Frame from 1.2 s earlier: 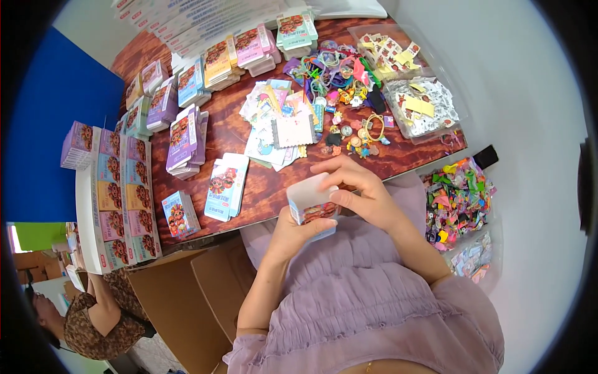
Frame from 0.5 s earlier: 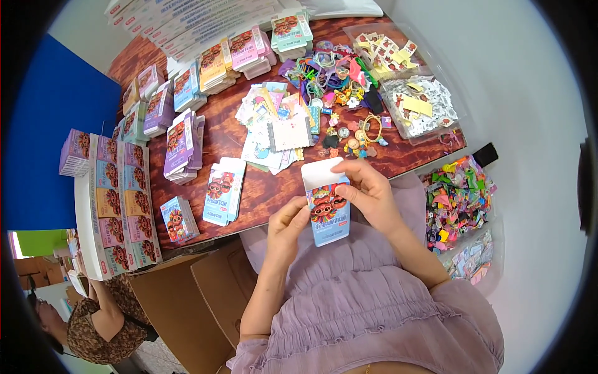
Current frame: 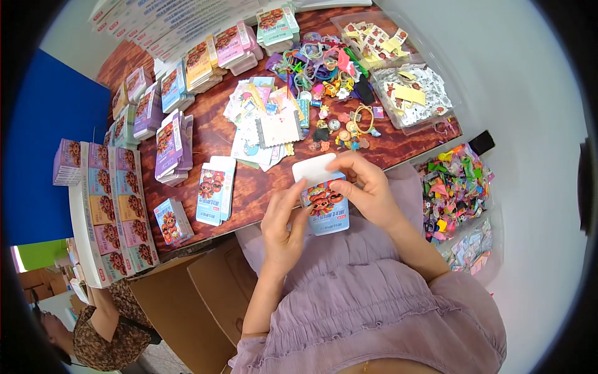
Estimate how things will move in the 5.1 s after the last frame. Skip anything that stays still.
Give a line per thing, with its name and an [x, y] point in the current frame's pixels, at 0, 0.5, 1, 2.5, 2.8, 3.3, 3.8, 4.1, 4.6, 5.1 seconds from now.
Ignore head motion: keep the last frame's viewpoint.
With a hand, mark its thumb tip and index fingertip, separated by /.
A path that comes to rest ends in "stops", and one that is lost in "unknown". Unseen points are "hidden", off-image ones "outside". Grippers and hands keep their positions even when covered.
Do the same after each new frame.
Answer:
light blue printed carton: [325, 201] [328, 217] [324, 222] [266, 189] [255, 198] [271, 194] [306, 175] [301, 180] [286, 184] [283, 183]
blue and white scalloped packet: [279, 128] [279, 128] [279, 128] [279, 128] [275, 133] [318, 130] [349, 164] [314, 169] [306, 176] [291, 172]
left hand: [306, 208]/[298, 179] [313, 216]/[297, 185] [310, 220]/[295, 187] [299, 202]/[247, 158] [277, 215]/[234, 179] [281, 208]/[248, 175] [302, 198]/[286, 159] [302, 195]/[285, 159] [283, 201]/[267, 166] [289, 196]/[269, 163]
right hand: [332, 186]/[330, 174] [332, 193]/[327, 185] [336, 202]/[327, 192] [290, 174]/[282, 168] [279, 150]/[278, 131] [330, 127]/[327, 103] [357, 155]/[341, 117] [326, 164]/[303, 130] [322, 179]/[303, 158] [303, 171]/[298, 158]

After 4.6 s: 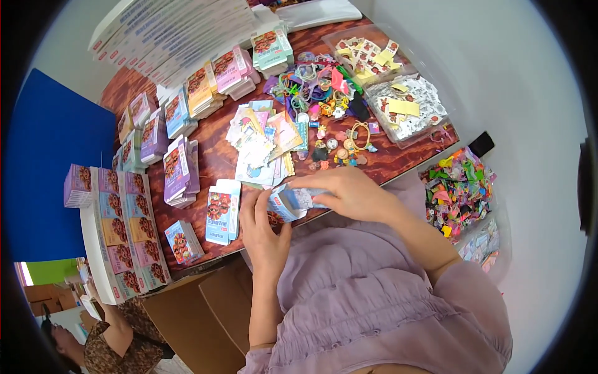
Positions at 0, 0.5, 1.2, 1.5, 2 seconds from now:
blue and white scalloped packet: [301, 198] [287, 195] [278, 216] [290, 205] [292, 196]
yellow cord bracelet with charms: [360, 137] [360, 137] [343, 149] [331, 187] [367, 199]
left hand: [282, 221]/[265, 191] [287, 216]/[266, 188] [288, 233]/[262, 200] [295, 222]/[272, 191] [300, 218]/[273, 191]
right hand: [314, 200]/[296, 183] [297, 194]/[292, 184] [344, 137]/[343, 137] [309, 166]/[305, 162] [366, 175]/[355, 183]

